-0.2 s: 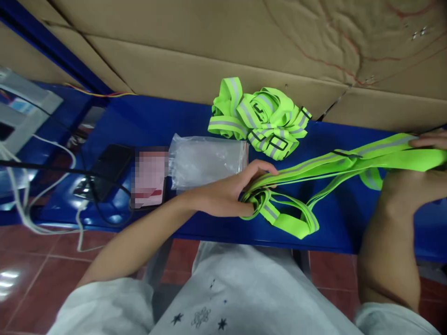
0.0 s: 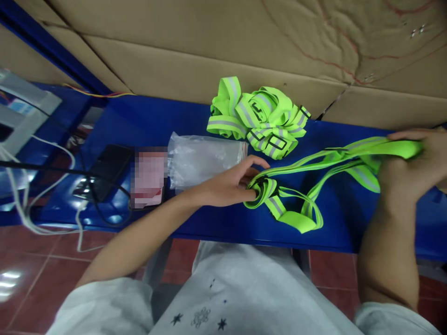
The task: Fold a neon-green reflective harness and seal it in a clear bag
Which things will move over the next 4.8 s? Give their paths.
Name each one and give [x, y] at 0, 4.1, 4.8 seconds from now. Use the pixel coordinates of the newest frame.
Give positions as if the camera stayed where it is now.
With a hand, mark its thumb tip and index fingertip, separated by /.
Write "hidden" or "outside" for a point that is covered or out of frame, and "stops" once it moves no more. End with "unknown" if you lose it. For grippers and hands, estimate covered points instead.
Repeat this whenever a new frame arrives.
neon-green reflective harness: [327, 167] [291, 207] [291, 196]
left hand: [256, 198]/[269, 172] [183, 134]/[184, 111] [277, 188]/[270, 193]
right hand: [378, 141]/[381, 138] [410, 171]/[409, 160] [311, 191]/[316, 187]

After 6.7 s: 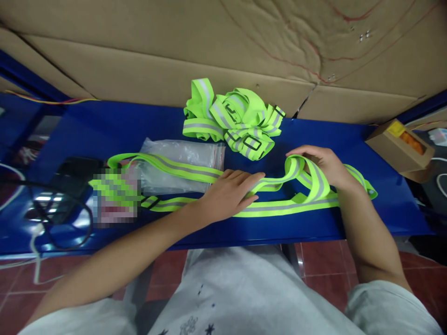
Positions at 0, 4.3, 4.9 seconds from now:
neon-green reflective harness: [272, 191] [287, 189] [268, 213]
left hand: [256, 196]/[261, 177] [158, 132]/[132, 103] [237, 168]/[249, 141]
right hand: [292, 166]/[286, 157] [395, 130]/[405, 101] [279, 173]/[266, 141]

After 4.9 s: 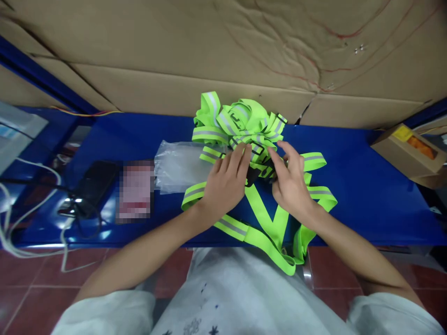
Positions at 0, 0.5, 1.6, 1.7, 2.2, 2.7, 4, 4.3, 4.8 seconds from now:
neon-green reflective harness: [269, 214] [263, 218] [259, 221] [257, 220] [257, 217] [257, 208] [253, 211] [256, 213] [252, 214]
left hand: [241, 172]/[252, 146] [250, 180]/[253, 150] [254, 182]/[259, 153] [252, 179]/[257, 150] [250, 181]/[259, 149] [256, 198]/[239, 130] [254, 174]/[256, 185] [261, 193]/[263, 184] [255, 191]/[261, 183]
right hand: [281, 177]/[267, 147] [275, 170]/[264, 140] [268, 170]/[261, 141] [262, 175]/[254, 146] [250, 199]/[261, 148] [267, 188]/[265, 163] [266, 168]/[263, 179] [267, 170]/[264, 178] [273, 175]/[270, 182]

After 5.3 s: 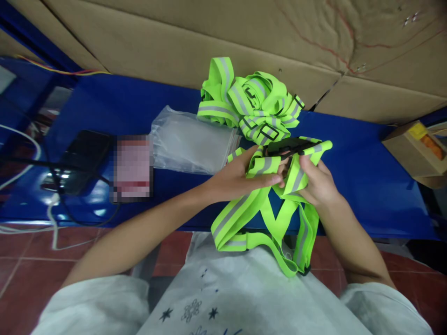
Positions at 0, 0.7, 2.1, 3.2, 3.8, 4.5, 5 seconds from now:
neon-green reflective harness: [269, 201] [268, 201] [260, 192] [264, 203] [269, 200] [261, 193] [260, 192]
left hand: [284, 180]/[289, 162] [276, 164]/[274, 162] [255, 147]/[242, 142] [278, 183]/[275, 169] [286, 198]/[286, 178] [278, 177]/[271, 172] [274, 178]/[267, 170]
right hand: [302, 153]/[281, 168] [280, 161]/[265, 166] [280, 165]/[287, 178] unknown

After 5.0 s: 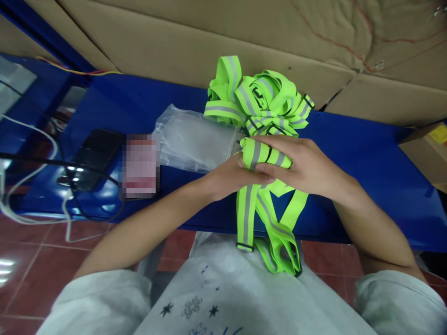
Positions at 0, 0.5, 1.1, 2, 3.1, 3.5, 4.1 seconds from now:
neon-green reflective harness: [265, 195] [275, 173] [282, 174] [276, 188] [283, 164] [281, 166] [270, 167]
left hand: [280, 182]/[273, 172] [286, 190]/[282, 190] [291, 224]/[327, 199] [282, 212]/[278, 205] [275, 197]/[271, 194] [288, 203]/[298, 190] [280, 185]/[279, 178]
right hand: [257, 168]/[248, 141] [281, 135]/[282, 146] [280, 156]/[294, 102] [262, 162]/[258, 161] [284, 139]/[284, 137] [280, 134]/[278, 134] [268, 134]/[263, 129]

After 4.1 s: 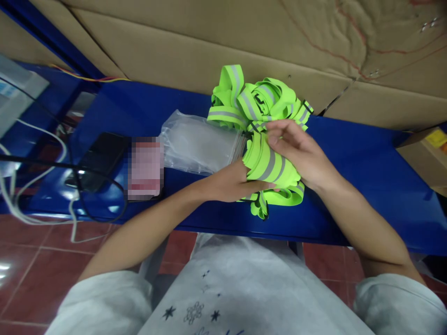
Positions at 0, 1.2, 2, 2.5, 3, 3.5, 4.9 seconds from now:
neon-green reflective harness: [272, 169] [281, 142] [278, 158] [273, 166] [290, 146] [303, 130] [302, 168]
left hand: [281, 187]/[281, 180] [284, 175]/[271, 167] [287, 185]/[278, 158] [285, 182]/[278, 173] [254, 140]/[275, 167] [274, 165]/[270, 152] unknown
right hand: [270, 138]/[265, 133] [271, 149]/[280, 114] [273, 141]/[279, 119] [265, 154]/[269, 140] [307, 121]/[300, 115] [323, 111]/[318, 109] [300, 143]/[301, 112]

